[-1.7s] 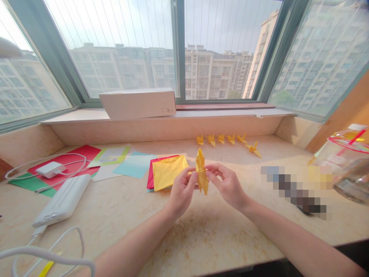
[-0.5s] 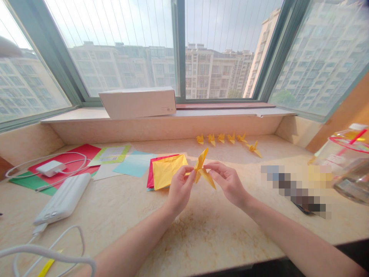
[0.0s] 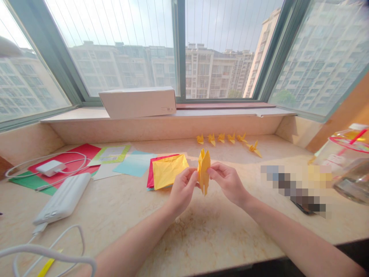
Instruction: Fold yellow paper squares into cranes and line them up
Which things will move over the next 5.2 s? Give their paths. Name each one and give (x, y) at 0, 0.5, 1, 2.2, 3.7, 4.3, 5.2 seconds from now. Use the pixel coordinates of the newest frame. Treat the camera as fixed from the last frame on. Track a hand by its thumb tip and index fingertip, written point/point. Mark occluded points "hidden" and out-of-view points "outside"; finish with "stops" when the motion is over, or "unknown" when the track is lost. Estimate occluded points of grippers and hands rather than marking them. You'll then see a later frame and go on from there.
left hand: (201, 172)/(203, 174) (203, 175)/(207, 176) (202, 173)/(202, 176) (200, 174)/(198, 167) (195, 169)/(196, 178) (199, 172)/(198, 169) (200, 177)/(202, 175)
right hand: (208, 171)/(205, 173) (207, 170)/(204, 171) (205, 174)/(202, 172) (208, 176)/(205, 175) (210, 176)/(206, 165) (211, 173)/(207, 165) (211, 175)/(208, 168)

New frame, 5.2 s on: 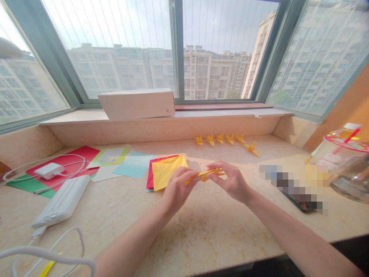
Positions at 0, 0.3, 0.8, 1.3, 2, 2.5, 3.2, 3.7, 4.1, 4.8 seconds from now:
partly folded yellow paper crane: (204, 175) (207, 174) (203, 176) (201, 174) (198, 173) (196, 176) (193, 177) (190, 174) (193, 174) (196, 178)
left hand: (199, 178)/(201, 175) (199, 179)/(205, 174) (203, 178)/(206, 182) (202, 175)/(203, 177) (203, 176)/(201, 174) (205, 177)/(210, 179) (201, 176)/(207, 179) (197, 171)/(204, 178) (197, 170)/(204, 175) (199, 172)/(205, 182)
right hand: (210, 175)/(207, 168) (210, 173)/(209, 162) (207, 173)/(206, 161) (204, 177)/(203, 166) (204, 176)/(203, 175) (206, 178)/(199, 174) (206, 182)/(193, 177) (206, 182)/(193, 182) (203, 177)/(200, 171) (200, 178)/(199, 178)

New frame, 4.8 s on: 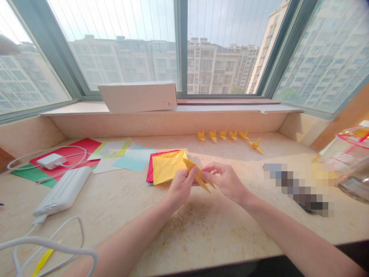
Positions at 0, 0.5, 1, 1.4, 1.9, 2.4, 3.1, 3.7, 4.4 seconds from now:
partly folded yellow paper crane: (197, 173) (200, 176) (202, 174) (203, 174) (203, 174) (192, 165) (201, 166) (204, 163) (201, 166)
left hand: (200, 167)/(206, 178) (202, 169)/(205, 181) (205, 172)/(208, 182) (206, 173)/(210, 183) (207, 174)/(210, 182) (201, 168)/(201, 167) (197, 165)/(207, 169) (200, 167)/(199, 162) (201, 167)/(201, 166)
right hand: (201, 173)/(200, 173) (203, 170)/(202, 175) (205, 172)/(201, 175) (204, 171)/(204, 174) (207, 169)/(206, 175) (203, 176)/(197, 167) (210, 170)/(203, 165) (208, 167)/(212, 155) (202, 172)/(204, 160)

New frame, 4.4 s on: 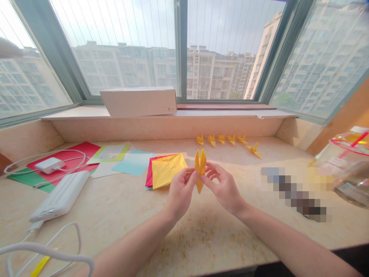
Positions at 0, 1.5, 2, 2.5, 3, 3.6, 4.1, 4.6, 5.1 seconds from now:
partly folded yellow paper crane: (200, 171) (194, 177) (195, 178) (197, 181) (203, 172) (199, 172) (197, 170) (196, 167) (195, 172)
left hand: (200, 172)/(200, 170) (198, 171)/(199, 176) (198, 171)/(198, 176) (200, 172)/(200, 178) (200, 170)/(197, 166) (203, 175)/(199, 180) (202, 174)/(204, 178) (200, 173)/(199, 172) (206, 178)/(207, 176)
right hand: (202, 176)/(203, 164) (204, 185)/(195, 180) (203, 182)/(198, 177) (201, 179)/(199, 178) (206, 173)/(206, 173) (205, 177)/(202, 177) (202, 184)/(196, 184) (206, 180)/(202, 174) (208, 179)/(203, 175)

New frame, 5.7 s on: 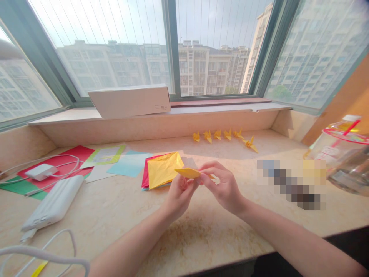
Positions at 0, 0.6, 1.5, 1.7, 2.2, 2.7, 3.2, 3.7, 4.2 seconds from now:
partly folded yellow paper crane: (190, 172) (195, 170) (195, 171) (196, 171) (197, 169) (197, 169) (196, 171) (194, 166) (194, 167)
left hand: (203, 179)/(202, 176) (199, 173)/(198, 175) (196, 172)/(191, 164) (196, 172)/(194, 168) (197, 174)/(196, 173) (197, 175)/(199, 164) (196, 175)/(197, 172) (195, 171)/(189, 165) (195, 169)/(195, 166)
right hand: (201, 176)/(198, 178) (199, 172)/(197, 173) (199, 173)/(201, 167) (200, 173)/(202, 171) (200, 174)/(201, 170) (200, 173)/(195, 165) (202, 175)/(196, 171) (201, 174)/(199, 169) (200, 173)/(200, 171)

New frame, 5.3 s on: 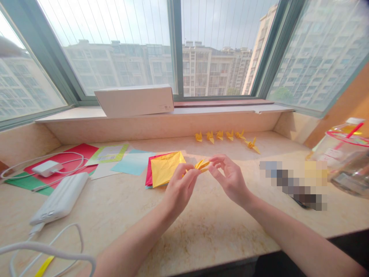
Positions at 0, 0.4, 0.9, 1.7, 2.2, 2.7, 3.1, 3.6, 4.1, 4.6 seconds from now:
left hand: (196, 175)/(202, 175) (198, 180)/(204, 180) (198, 179)/(203, 180) (198, 170)/(197, 170) (200, 171)/(205, 169) (201, 171)/(199, 167) (200, 170)/(201, 168) (200, 169)/(197, 171) (201, 171)/(198, 164) (201, 172)/(199, 171)
right hand: (210, 167)/(210, 161) (209, 169)/(210, 165) (208, 167)/(206, 166) (201, 175)/(199, 168) (204, 171)/(201, 169) (206, 169)/(206, 162) (202, 174)/(202, 163) (202, 173)/(204, 165) (204, 172)/(206, 170) (206, 172)/(202, 172)

